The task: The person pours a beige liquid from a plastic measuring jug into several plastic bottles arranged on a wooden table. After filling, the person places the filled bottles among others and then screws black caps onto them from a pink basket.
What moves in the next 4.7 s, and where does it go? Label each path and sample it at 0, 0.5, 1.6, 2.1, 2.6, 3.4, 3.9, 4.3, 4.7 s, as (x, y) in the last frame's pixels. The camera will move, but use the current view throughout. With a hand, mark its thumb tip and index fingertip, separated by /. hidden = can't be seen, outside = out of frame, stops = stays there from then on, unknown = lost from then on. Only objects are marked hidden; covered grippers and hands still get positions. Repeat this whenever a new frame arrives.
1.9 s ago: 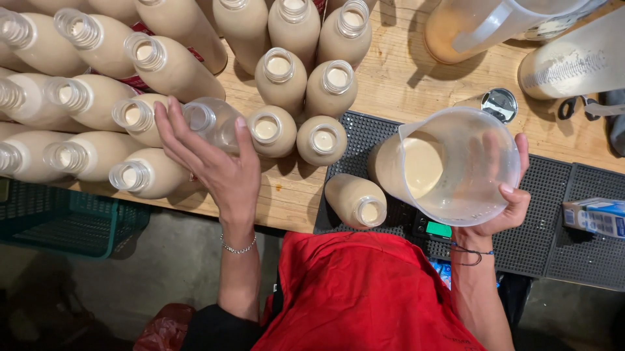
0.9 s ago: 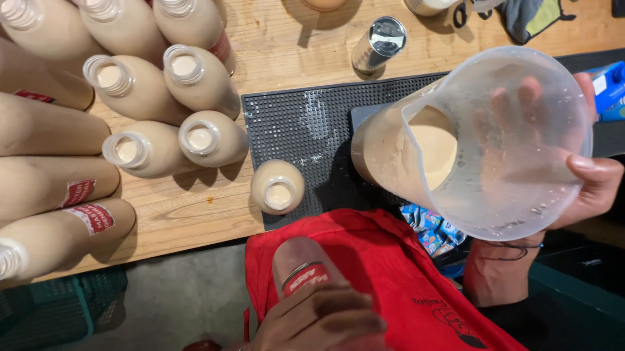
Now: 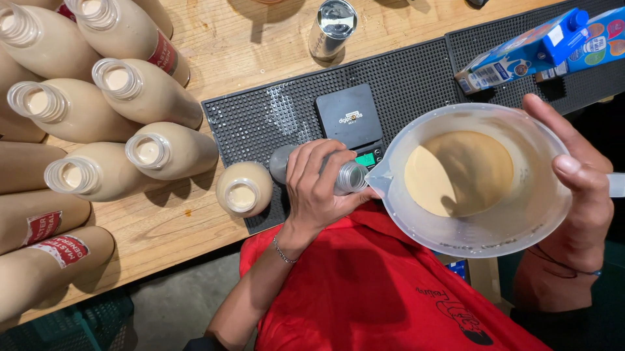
translucent plastic measuring jug: (474, 179) (486, 174) (484, 168) (483, 166) (480, 165) (475, 163) stops
left hand: (381, 193)/(352, 158) (393, 186)/(362, 152) stops
right hand: (559, 161)/(533, 101) (574, 148)/(542, 92) (575, 129)/(530, 82) (574, 119)/(524, 80) (575, 119)/(521, 80) (575, 119)/(513, 81) (574, 123)/(514, 82) (569, 121)/(511, 80) (564, 123)/(511, 79)

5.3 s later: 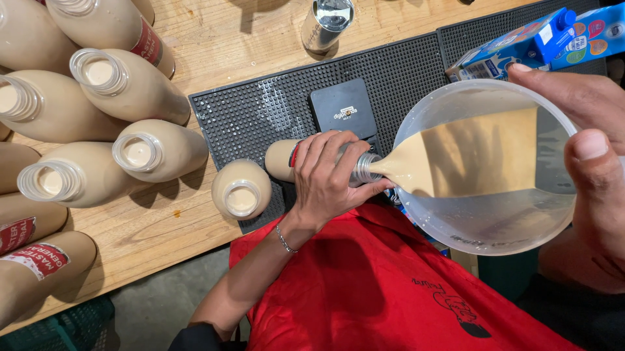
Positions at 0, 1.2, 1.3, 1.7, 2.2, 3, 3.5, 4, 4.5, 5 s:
translucent plastic measuring jug: (485, 167) (480, 165) (480, 165) (477, 165) (472, 166) (459, 166) (445, 164) (445, 146) (435, 162) (468, 161)
clear plastic bottle with red label: (312, 163) (311, 162) (310, 161) (309, 162) (308, 163) (301, 164) (296, 164) (292, 164) (299, 164) (311, 170)
left hand: (396, 183)/(365, 150) (392, 180)/(362, 148) (391, 180)/(362, 148) (390, 180)/(361, 147) (389, 180)/(360, 146) (376, 180)/(352, 146) (371, 179)/(346, 146) (368, 179)/(343, 146) (357, 195)/(335, 151) (357, 206)/(334, 156)
right hand: (588, 133)/(522, 80) (587, 135)/(515, 72) (586, 136)/(515, 72) (582, 136)/(512, 70) (570, 138)/(503, 68) (550, 155)/(491, 67) (526, 152)/(470, 61) (536, 111)/(469, 50) (534, 130)/(478, 90) (554, 142)/(509, 101)

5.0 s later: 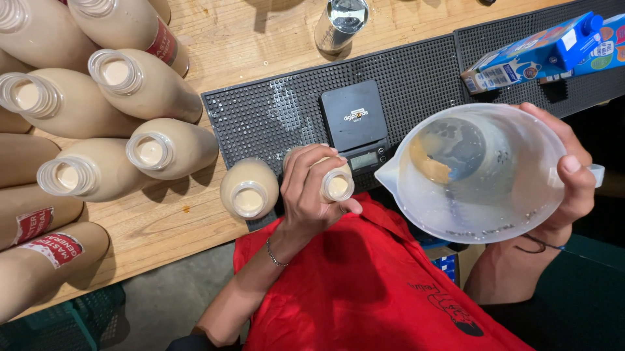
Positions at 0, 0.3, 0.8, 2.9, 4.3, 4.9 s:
translucent plastic measuring jug: (476, 171) (482, 162) (491, 135) (265, 212) outside outside
left hand: (360, 213)/(340, 162) (354, 174)/(333, 157) (352, 183)/(346, 175) (262, 213)/(203, 208) (287, 194)/(227, 178) outside
right hand: (566, 156)/(520, 111) (577, 145)/(526, 103) (590, 127)/(565, 70) (270, 219)/(216, 117) outside outside

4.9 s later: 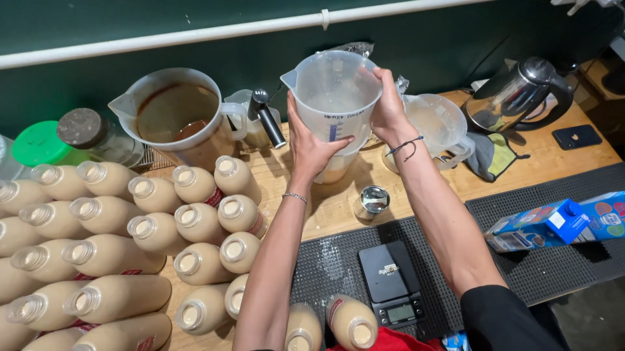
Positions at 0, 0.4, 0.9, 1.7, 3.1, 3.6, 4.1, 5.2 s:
translucent plastic measuring jug: (335, 105) (334, 146) stops
clear plastic bottle with red label: (351, 322) (351, 322) (351, 322) (322, 347) (146, 343) (139, 322) (98, 337) (180, 313)
plastic bottle of beige drink: (303, 330) (303, 330) (301, 334) (273, 342) (192, 259) stops
left hand: (354, 142)/(288, 90) (346, 153)/(274, 111) outside/(297, 331) outside (158, 277)/(147, 246) (153, 281)/(142, 253) (94, 303)/(79, 272) (208, 335)/(163, 318)
right hand: (373, 66)/(356, 68) (391, 150)/(382, 126) outside/(361, 307) outside/(320, 347) outside/(140, 340) (133, 337)/(142, 307) outside/(110, 312) (237, 307)/(256, 278)

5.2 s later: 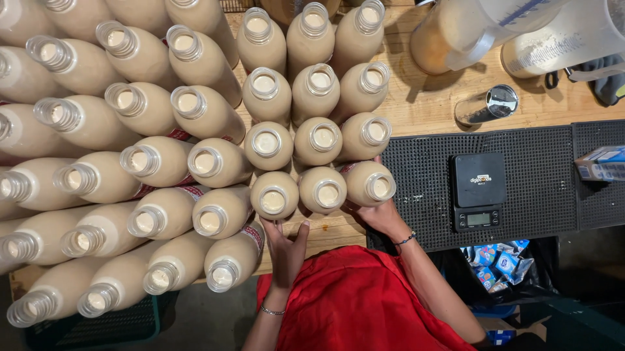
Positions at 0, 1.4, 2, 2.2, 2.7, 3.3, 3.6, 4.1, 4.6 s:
clear plastic bottle with red label: (274, 194) (295, 190) stops
left hand: (310, 219)/(258, 197) (305, 229)/(271, 205) (353, 234)/(355, 237) (384, 223)/(386, 223) (408, 213)/(399, 203) (407, 211)/(395, 201) stops
right hand: (343, 197)/(361, 171) (353, 214)/(371, 178) (469, 218)/(499, 203) (492, 221)/(520, 204) (498, 222)/(520, 192) (507, 220)/(518, 192) (508, 220)/(519, 192) (505, 220)/(527, 191) (499, 220)/(522, 190)

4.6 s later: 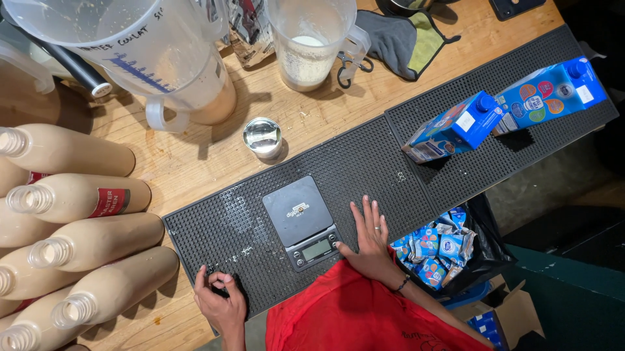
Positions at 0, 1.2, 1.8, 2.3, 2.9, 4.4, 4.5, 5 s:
left hand: (225, 275)/(204, 268) (224, 275)/(204, 268) (225, 275)/(203, 268) (222, 277)/(214, 269) (222, 287)/(234, 287) stops

